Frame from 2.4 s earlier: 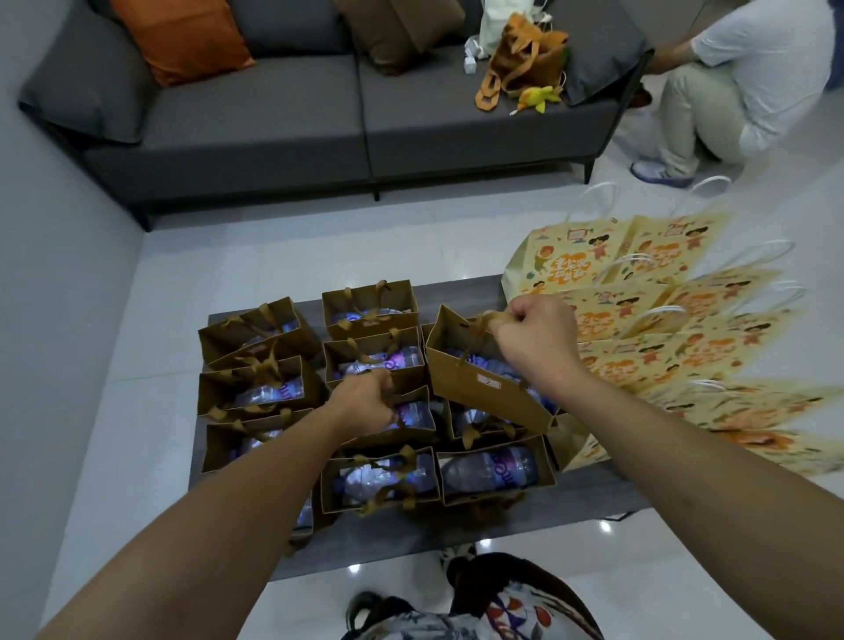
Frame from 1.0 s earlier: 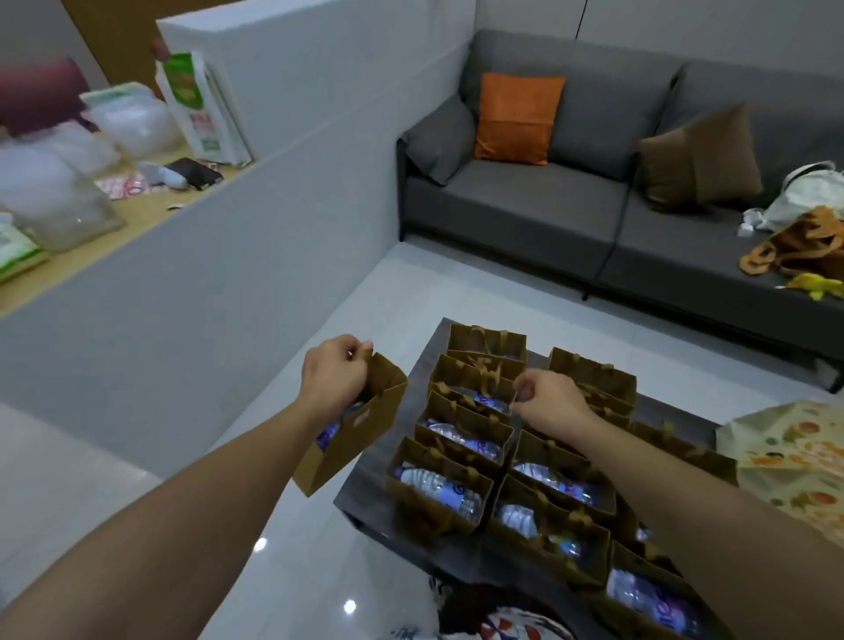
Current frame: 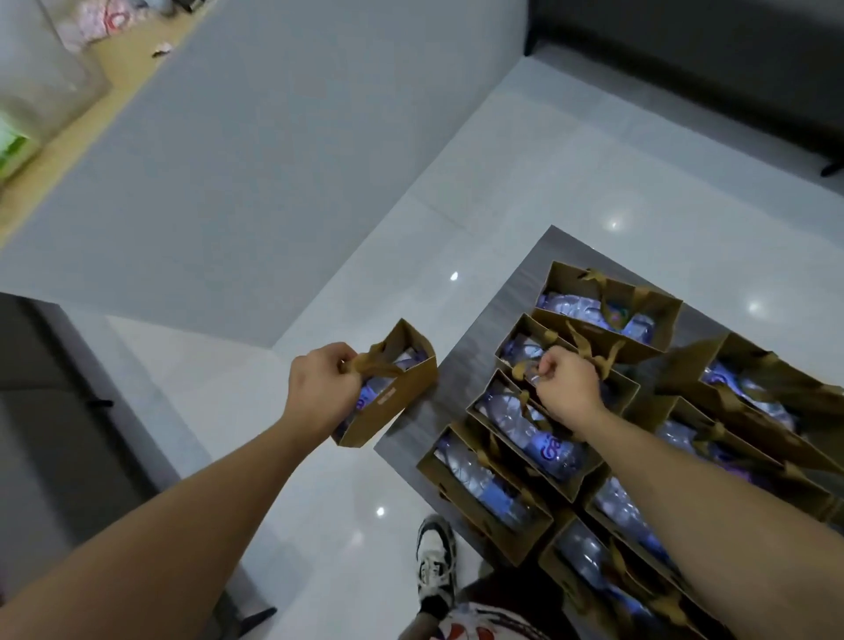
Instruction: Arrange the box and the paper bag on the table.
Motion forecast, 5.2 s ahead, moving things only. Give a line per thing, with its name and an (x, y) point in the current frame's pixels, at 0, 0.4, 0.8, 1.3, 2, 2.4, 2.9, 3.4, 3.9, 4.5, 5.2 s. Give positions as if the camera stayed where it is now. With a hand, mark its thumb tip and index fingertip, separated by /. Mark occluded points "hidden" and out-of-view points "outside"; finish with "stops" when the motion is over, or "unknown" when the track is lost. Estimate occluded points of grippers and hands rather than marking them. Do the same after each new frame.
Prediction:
brown paper bag with water bottle: (388, 385) (392, 384) (395, 390) (409, 364) (476, 337) (581, 364) (579, 378) (568, 381) (567, 361) stops
brown paper bag with water bottle: (561, 366) (561, 366) (561, 366) (552, 382) (659, 474) (761, 626) (840, 629) outside outside outside outside
left hand: (348, 368)/(365, 373) (352, 372)/(367, 378) (351, 382)/(367, 387) (350, 350)/(371, 356) (445, 299)/(463, 318) (594, 356)/(610, 379) (610, 377)/(628, 392) (622, 442)/(654, 407) outside outside (517, 634)/outside
right hand: (545, 384)/(541, 377) (554, 387)/(561, 391) (552, 398)/(570, 412) (557, 393)/(569, 405) (799, 478)/(782, 494) outside outside outside outside outside outside/(640, 610)

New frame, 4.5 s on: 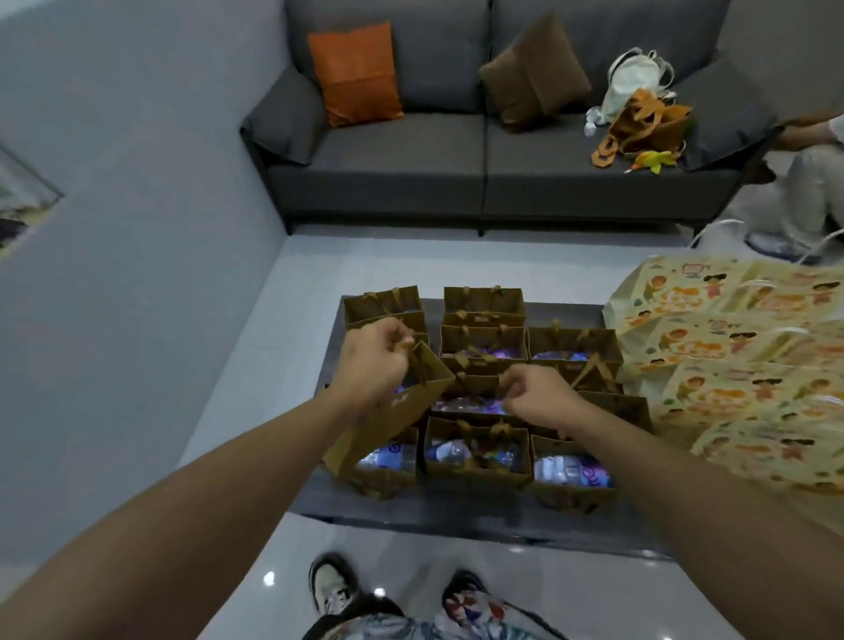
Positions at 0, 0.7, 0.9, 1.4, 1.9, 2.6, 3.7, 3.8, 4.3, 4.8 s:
brown paper bag with water bottle: (390, 409) (387, 453) (385, 450) (380, 456) (365, 468) (364, 494) (487, 471) (486, 468) (480, 456) (473, 458)
brown paper bag with water bottle: (476, 451) (476, 451) (476, 451) (476, 447) (467, 466) (493, 567) (679, 550) (672, 532) (614, 461) (524, 407)
left hand: (406, 339)/(416, 340) (365, 392)/(375, 389) (358, 401)/(368, 396) (353, 405)/(365, 400) (340, 408)/(347, 408) (354, 433)/(366, 431) (509, 442)/(519, 435) (511, 434)/(522, 425) (489, 437)/(493, 440) (494, 367)/(518, 329)
right hand: (502, 405)/(495, 385) (487, 472)/(492, 443) (486, 468)/(492, 441) (494, 463)/(491, 461) (497, 447)/(493, 456) (542, 460)/(555, 468) (692, 482)/(722, 501) (687, 469)/(720, 486) (649, 423)/(661, 425) (551, 350)/(549, 348)

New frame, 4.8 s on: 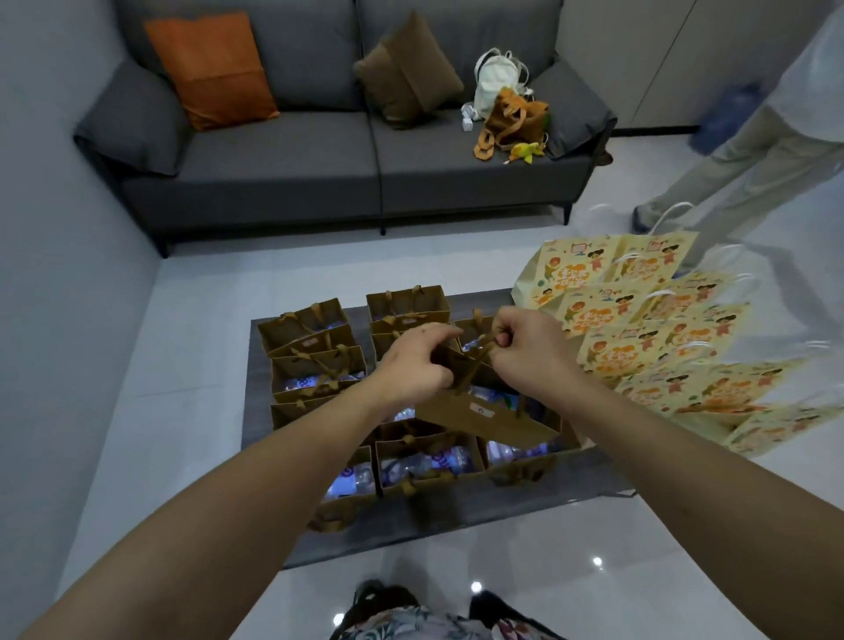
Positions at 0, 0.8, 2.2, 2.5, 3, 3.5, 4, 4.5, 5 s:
brown paper bag with water bottle: (485, 406) (304, 378) (335, 362) (324, 366) (352, 327) (412, 317) (430, 336) (410, 352) (410, 352)
brown paper bag with water bottle: (389, 346) (389, 346) (414, 340) (422, 332) (462, 285) (527, 277) (524, 271) (512, 284) (489, 307)
left hand: (451, 375)/(464, 333) (305, 298)/(316, 314) (309, 310)/(325, 315) (306, 297)/(320, 307) (354, 244)/(361, 252) (409, 270)/(419, 275) (435, 297)/(449, 289) (448, 302)/(445, 282) (493, 248)/(500, 242)
right hand: (502, 349)/(502, 349) (463, 329)/(447, 316) (412, 340)/(414, 334) (434, 294)/(426, 295) (476, 227)/(468, 224) (531, 216)/(530, 211) (533, 221)/(536, 216) (516, 235)/(517, 230) (503, 239)/(495, 230)

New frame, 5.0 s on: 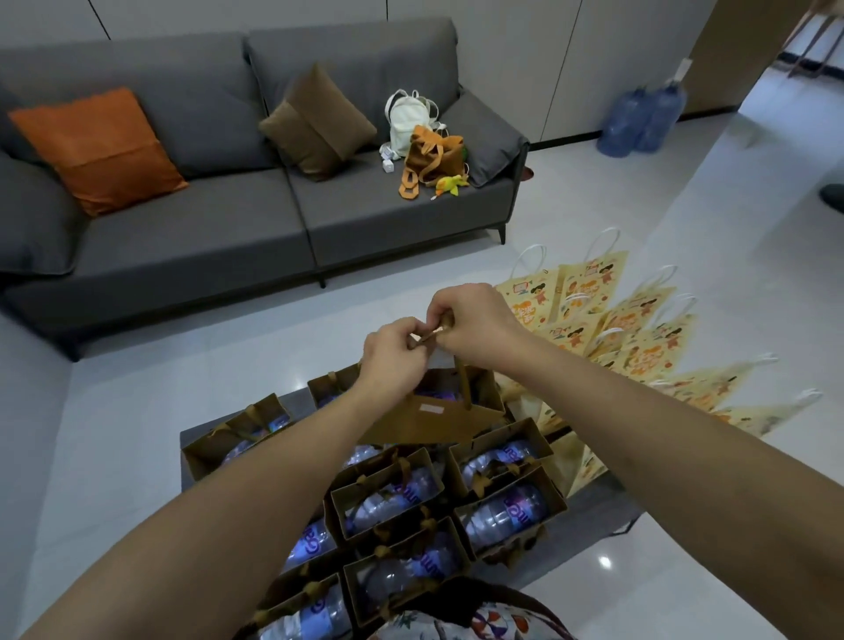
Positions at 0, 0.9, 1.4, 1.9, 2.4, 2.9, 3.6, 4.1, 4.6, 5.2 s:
brown paper bag with water bottle: (435, 409) (381, 455) (389, 461) (388, 465) (390, 466) (385, 449) (452, 449) (483, 450) (487, 439) (471, 465)
brown paper bag with water bottle: (498, 458) (498, 458) (498, 458) (493, 458) (498, 441) (532, 395) (646, 405) (670, 373) (651, 373) (589, 400)
left hand: (427, 339)/(434, 331) (372, 377)/(380, 379) (383, 384)/(395, 385) (381, 396)/(396, 391) (379, 401)/(387, 397) (371, 380)/(375, 372) (488, 363)/(486, 358) (521, 396)/(529, 405) (519, 395)/(521, 386) (483, 430)/(478, 405)
right hand: (435, 333)/(424, 326) (513, 472)/(516, 463) (510, 443)/(502, 431) (497, 426)/(500, 424) (510, 426)/(510, 427) (542, 340)/(551, 347) (652, 301)/(653, 308) (680, 311)/(706, 318) (654, 313)/(677, 317) (582, 353)/(591, 353)

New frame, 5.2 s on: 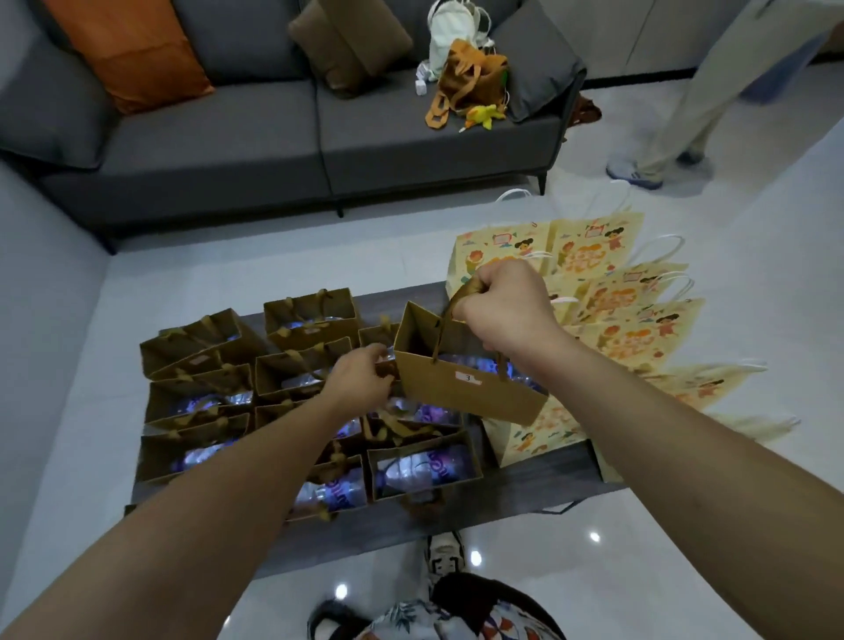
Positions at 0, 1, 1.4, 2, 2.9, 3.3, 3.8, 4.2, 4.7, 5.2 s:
brown paper bag with water bottle: (468, 368) outside outside outside outside outside (86, 449) (67, 477) (119, 441) (159, 460)
brown paper bag with water bottle: (189, 450) (189, 450) (189, 450) (198, 448) (30, 466) (69, 431) (163, 364) (151, 329) (145, 408) (171, 415)
left hand: (386, 380)/(392, 355) outside outside outside outside outside (81, 407)/(60, 408) (62, 407)/(45, 409) (101, 417)/(91, 418) (138, 422)/(138, 423)
right hand: (467, 314)/(473, 316) (112, 466)/(105, 446) (186, 475)/(185, 459) (213, 459)/(222, 451) (15, 385)/(26, 415) (39, 318)/(53, 355) (160, 271)/(174, 302) (163, 255)/(161, 285) (160, 309)/(175, 344) (201, 338)/(200, 377)

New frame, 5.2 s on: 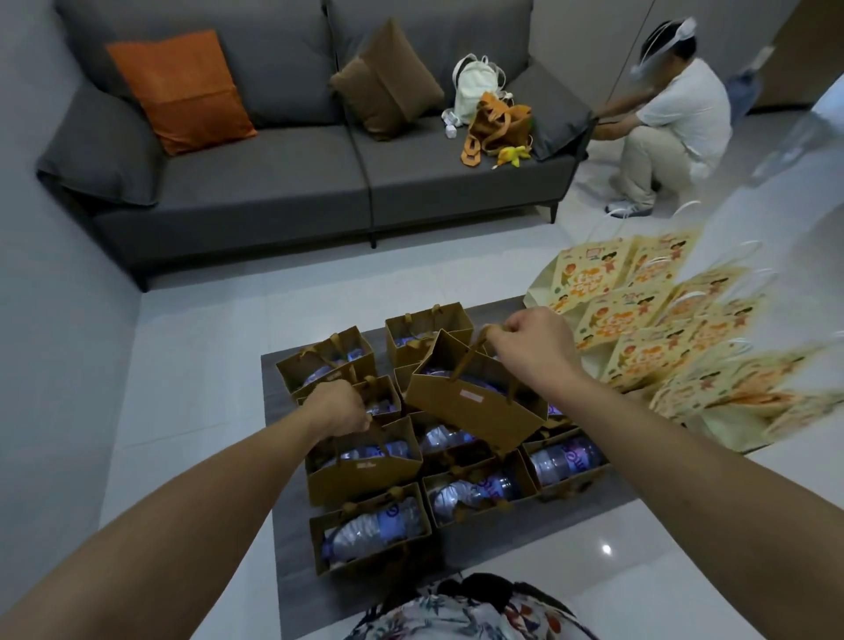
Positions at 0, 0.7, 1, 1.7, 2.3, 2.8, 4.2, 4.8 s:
brown paper bag with water bottle: (364, 462) (385, 440) stops
brown paper bag with water bottle: (475, 393) (509, 362) (512, 314) (501, 316) (509, 315) (507, 322) (537, 318) (568, 316)
brown paper bag with water bottle: (516, 351) (516, 351) (516, 351) (516, 351) (528, 343) (526, 340) (669, 301) (681, 308)
left hand: (365, 421)/(357, 424) (504, 311)/(518, 282) (501, 254)/(512, 254) (469, 286)/(478, 285) (481, 285)/(486, 284) (477, 299)/(485, 297) (533, 252)/(538, 248) (573, 282)/(575, 290)
right hand: (491, 325)/(506, 356) (516, 295)/(517, 302) (584, 296)/(570, 281) (543, 359)/(521, 339) (548, 355)/(541, 353) (546, 348)/(541, 351) (700, 207)/(692, 234) (705, 254)/(714, 282)

